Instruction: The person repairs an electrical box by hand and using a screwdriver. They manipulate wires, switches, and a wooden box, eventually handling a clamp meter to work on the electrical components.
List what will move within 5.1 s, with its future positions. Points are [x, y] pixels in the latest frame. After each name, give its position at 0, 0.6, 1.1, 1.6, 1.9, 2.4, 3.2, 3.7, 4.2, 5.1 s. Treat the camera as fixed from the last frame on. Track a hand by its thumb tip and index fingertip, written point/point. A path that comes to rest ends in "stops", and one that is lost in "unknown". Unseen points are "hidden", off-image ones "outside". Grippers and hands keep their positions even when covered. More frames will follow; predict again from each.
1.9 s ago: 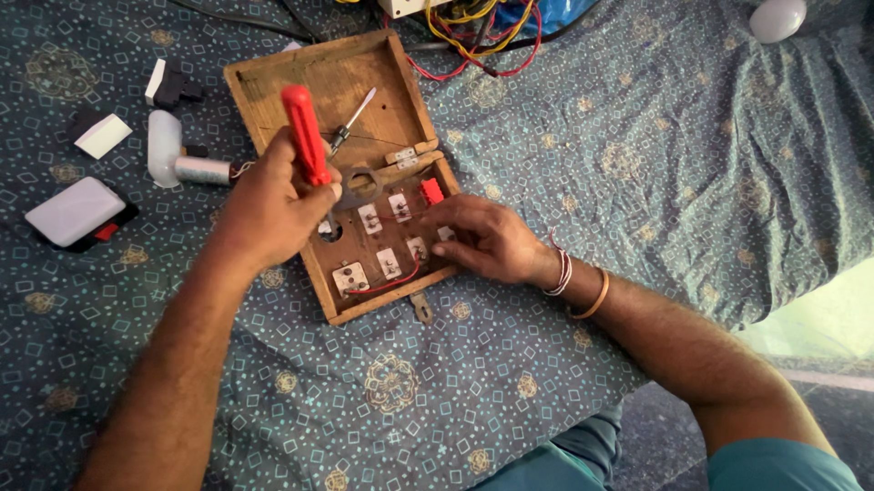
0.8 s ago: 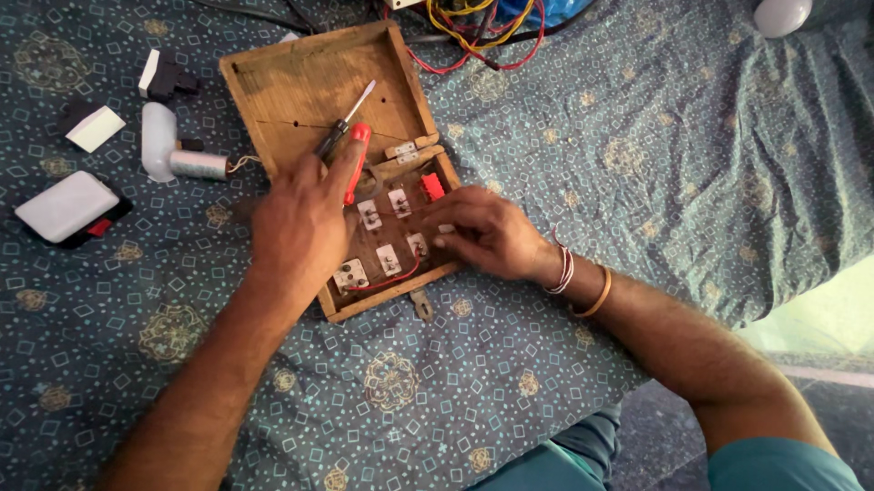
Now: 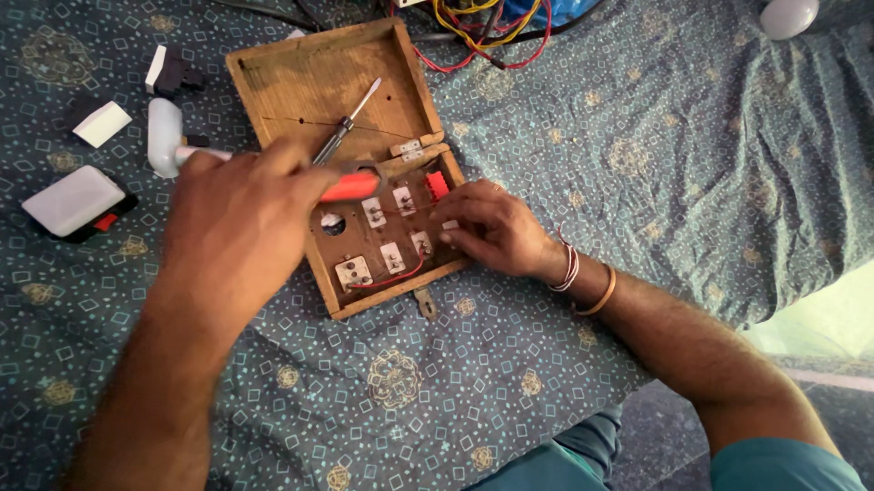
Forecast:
red-handled screwdriver: [335, 187] [286, 195] stops
short red wire: [397, 280] [397, 280] hidden hidden hidden hidden [415, 271] [417, 271] [417, 269] hidden
left hand: [305, 188]/[331, 169] [398, 230]/[399, 211] [419, 236]/[416, 237] [436, 236]/[414, 237] [423, 272]/[407, 255] [420, 268]/[407, 256] [409, 254]/[396, 239] [407, 258]/[404, 243] [415, 253]/[408, 232] [421, 267]/[414, 261]
right hand: [446, 237]/[438, 218] [449, 231]/[439, 214] [449, 233]/[444, 219] [450, 234]/[443, 221] [447, 242]/[434, 228] [432, 249]/[422, 228] [435, 250]/[422, 229] [445, 249]/[429, 231] [442, 247]/[423, 223] [433, 247]/[413, 226]

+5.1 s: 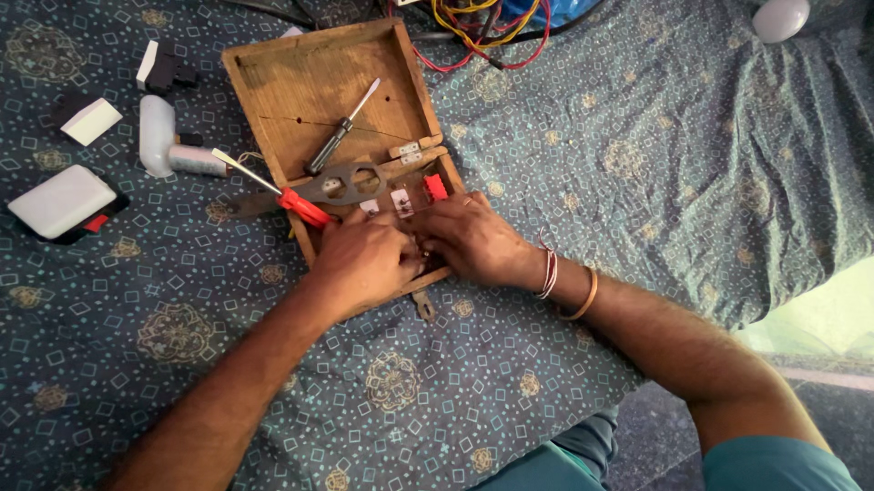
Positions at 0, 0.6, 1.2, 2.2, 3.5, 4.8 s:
left hand: [418, 269]/[409, 263] [413, 267]/[405, 258] [414, 266]/[403, 256] [412, 274]/[400, 263] [413, 278]/[402, 267] [418, 258]/[407, 244]
right hand: [430, 249]/[410, 228] [430, 252]/[414, 230] [433, 249]/[414, 233] [438, 248]/[417, 230] [439, 246]/[426, 235] [440, 239]/[423, 222]

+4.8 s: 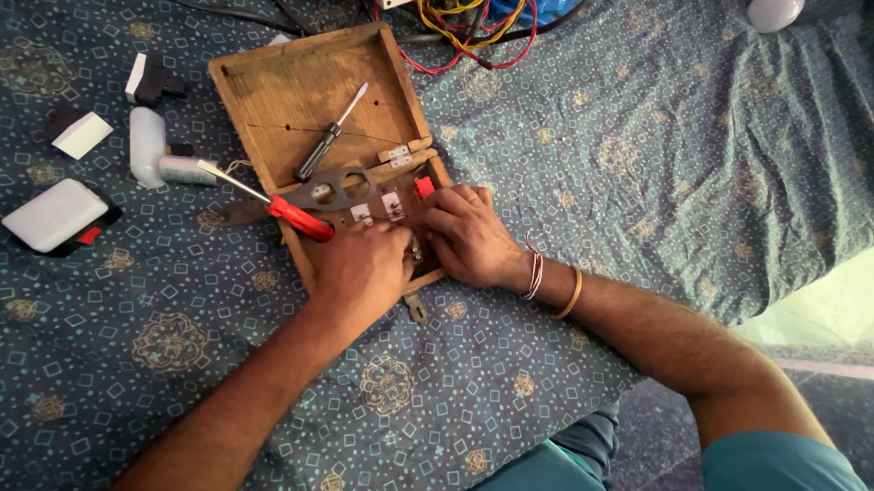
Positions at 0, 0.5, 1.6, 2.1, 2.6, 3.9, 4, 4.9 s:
left hand: [412, 259]/[400, 245] [413, 260]/[399, 250] [405, 258]/[397, 243] [402, 259]/[399, 237] [407, 261]/[397, 246] [392, 247]/[390, 247] [392, 253]/[394, 251] [399, 248]/[397, 244]
right hand: [432, 239]/[415, 222] [433, 243]/[410, 223] [439, 252]/[425, 244] [435, 267]/[429, 254] stops

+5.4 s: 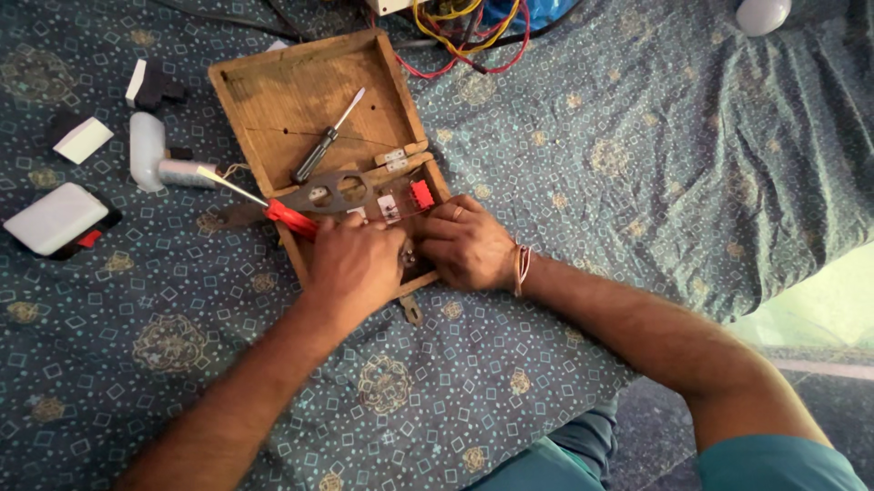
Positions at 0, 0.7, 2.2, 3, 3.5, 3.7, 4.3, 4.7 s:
left hand: [397, 257]/[392, 250] [409, 257]/[397, 250] [415, 262]/[404, 260] [420, 267]/[406, 262] [419, 265]/[406, 258] [419, 267]/[407, 261] [412, 268]/[405, 259] [426, 270]/[413, 263]
right hand: [434, 256]/[422, 250] [433, 236]/[424, 225] [453, 224]/[448, 221] [435, 263]/[429, 250] [429, 267]/[432, 250] [432, 264]/[436, 253] [439, 259]/[436, 246] [439, 265]/[437, 251]

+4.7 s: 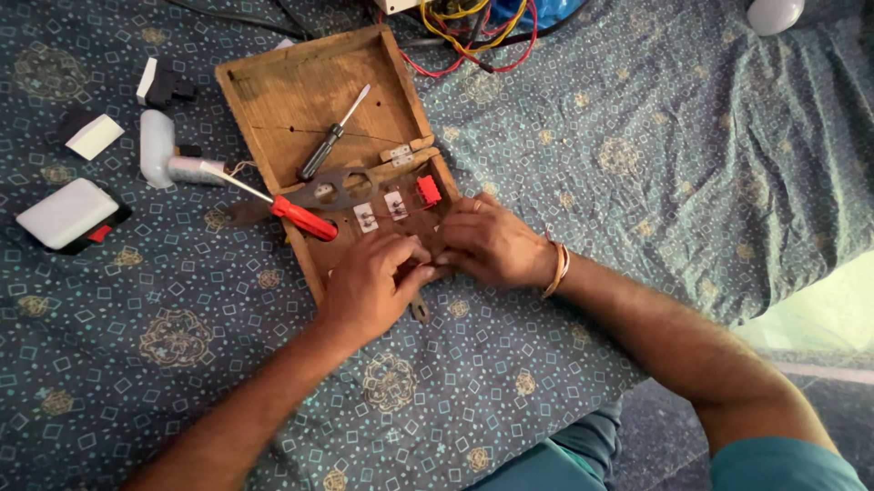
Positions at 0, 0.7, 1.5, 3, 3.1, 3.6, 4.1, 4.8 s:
short red wire: hidden [409, 270] [430, 246] [432, 247] [431, 247] [420, 255] hidden hidden
left hand: [432, 269]/[419, 262] [396, 239]/[395, 221] [427, 255]/[421, 251] [424, 257]/[424, 249] [425, 260]/[424, 247] [432, 265]/[425, 230] [431, 264]/[416, 223] [433, 264]/[422, 255]
right hand: [445, 265]/[443, 250] [443, 248]/[437, 240] [445, 230]/[436, 223] [446, 242]/[440, 224] [443, 249]/[438, 234] [445, 237]/[442, 224] [436, 253]/[426, 225] [438, 255]/[428, 236]

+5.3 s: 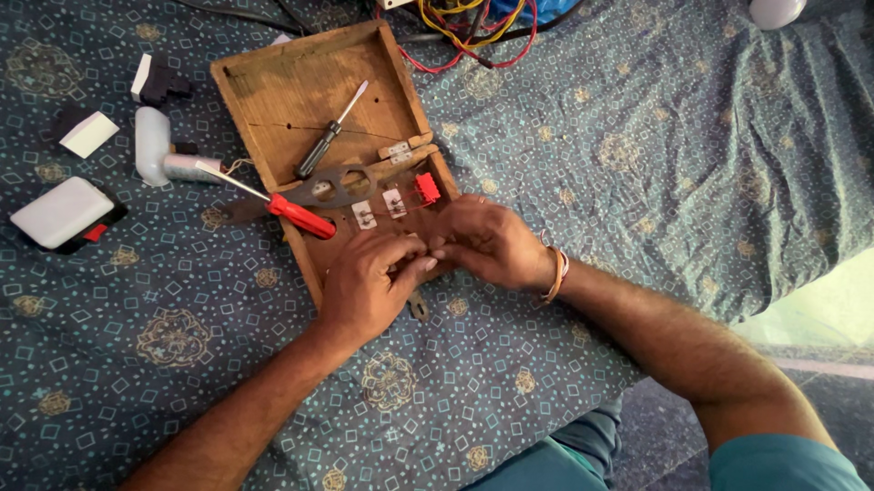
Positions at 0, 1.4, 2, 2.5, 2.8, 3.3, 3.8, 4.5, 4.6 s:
left hand: [429, 263]/[422, 251] [430, 257]/[419, 238] [405, 268]/[404, 257] [418, 267]/[411, 242] [428, 270]/[420, 263] [436, 278]/[425, 264] [424, 263]/[419, 248] stops
right hand: [440, 255]/[440, 245] [440, 249]/[440, 245] [437, 237]/[437, 226] [442, 243]/[437, 226] [439, 256]/[438, 255] [439, 265]/[443, 265] [437, 249]/[435, 241] [432, 261]/[434, 239] [431, 258]/[433, 237]

